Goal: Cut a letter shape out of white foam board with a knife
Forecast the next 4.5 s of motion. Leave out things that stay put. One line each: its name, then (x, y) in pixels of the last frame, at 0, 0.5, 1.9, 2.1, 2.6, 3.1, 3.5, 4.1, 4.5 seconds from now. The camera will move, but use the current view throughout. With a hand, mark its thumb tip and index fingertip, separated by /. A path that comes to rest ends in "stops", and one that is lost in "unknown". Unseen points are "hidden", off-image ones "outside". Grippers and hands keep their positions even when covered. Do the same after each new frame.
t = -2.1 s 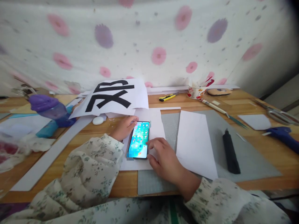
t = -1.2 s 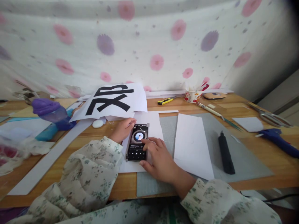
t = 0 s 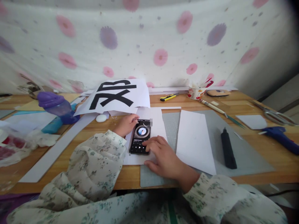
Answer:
black smartphone: (141, 137) (141, 137) (138, 138) (137, 138) (137, 139) (136, 139) stops
left hand: (137, 120)/(140, 119) (136, 120)/(140, 119) (137, 119)/(138, 122) (138, 120)/(138, 124) (141, 124)/(137, 122) (146, 129)/(134, 124) (146, 131)/(137, 122) (140, 125)/(138, 121) (139, 125)/(137, 120)
right hand: (147, 163)/(145, 155) (153, 153)/(150, 150) (145, 156)/(146, 152) (145, 156)/(145, 151) (145, 156)/(145, 150) (145, 155)/(145, 155) (145, 156)/(144, 156) (131, 174)/(131, 151) (147, 145)/(147, 137)

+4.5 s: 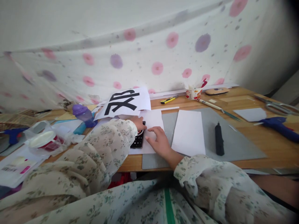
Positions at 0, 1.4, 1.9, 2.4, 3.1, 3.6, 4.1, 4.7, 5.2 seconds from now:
black smartphone: (139, 136) (108, 139) (108, 140) (106, 137) stops
black utility knife: (219, 139) (219, 139) (219, 139) (219, 139) (219, 139) (219, 139) (221, 138) (223, 148) (239, 147)
left hand: (142, 125)/(141, 121) (115, 128)/(114, 125) (116, 128)/(115, 125) (116, 124)/(113, 123) (180, 176)/(185, 172) (183, 162)/(188, 148) (190, 158)/(196, 157) (191, 167)/(199, 165) (189, 163)/(197, 162)
right hand: (147, 137)/(147, 131) (146, 141)/(145, 135) (146, 141)/(144, 136) (146, 140)/(145, 135) (196, 125)/(194, 123) (217, 136)/(212, 128) (216, 130)/(211, 127) (212, 144)/(211, 133) (213, 142)/(215, 135)

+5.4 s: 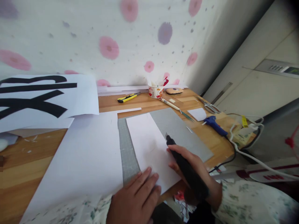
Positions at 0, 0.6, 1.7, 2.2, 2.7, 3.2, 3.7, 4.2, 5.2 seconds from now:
white foam board piece: (150, 149) (151, 158) (134, 135) (134, 135) (134, 135) (134, 135) (134, 135) (133, 133) (134, 138)
black utility knife: (186, 167) (194, 157) (179, 137) (176, 140) (181, 145) (179, 147) (170, 132) (168, 132) (164, 148)
left hand: (155, 211)/(161, 192) (155, 212)/(158, 183) (106, 187)/(115, 176) outside outside outside (96, 214)/(103, 185) (124, 151)/(125, 137) (128, 151)/(135, 146)
right hand: (171, 162)/(169, 149) (177, 150)/(179, 141) (171, 138)/(170, 128) (166, 141)/(166, 128) (169, 145)/(168, 133) (168, 147)/(167, 135) (165, 135)/(165, 124) (162, 134)/(162, 123) (158, 149)/(156, 138)

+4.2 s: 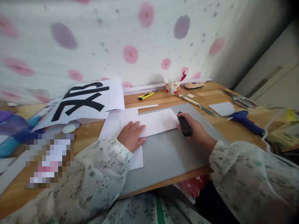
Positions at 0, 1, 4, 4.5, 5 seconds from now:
white foam board piece: (150, 124) (150, 128) (141, 132) stops
black utility knife: (184, 124) (179, 140) (175, 138) (179, 138) (179, 138)
left hand: (144, 138)/(144, 127) (147, 138)/(153, 135) (117, 151)/(123, 144) (147, 144)/(146, 132) (144, 139)/(139, 127)
right hand: (177, 126)/(178, 116) (173, 139)/(172, 130) (169, 138)/(168, 129) (174, 138)/(173, 129) (174, 139)/(174, 130)

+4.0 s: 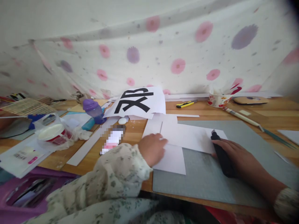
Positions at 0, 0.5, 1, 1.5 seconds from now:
black utility knife: (222, 154) (230, 156) (228, 156) (237, 158)
left hand: (162, 148)/(166, 143) (188, 151)/(187, 139) (185, 145)/(179, 132) (186, 148)/(182, 139)
right hand: (215, 153)/(212, 143) (223, 155)/(221, 144) (221, 156)/(220, 145) (228, 158)/(227, 145)

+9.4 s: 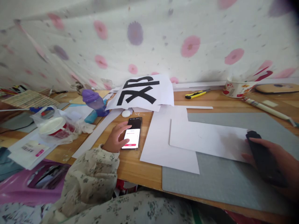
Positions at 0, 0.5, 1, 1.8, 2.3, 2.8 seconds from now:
left hand: (129, 138)/(131, 127) (132, 138)/(134, 128) (137, 141)/(138, 129) (135, 148)/(132, 125) (122, 143)/(122, 127) (124, 132)/(125, 123)

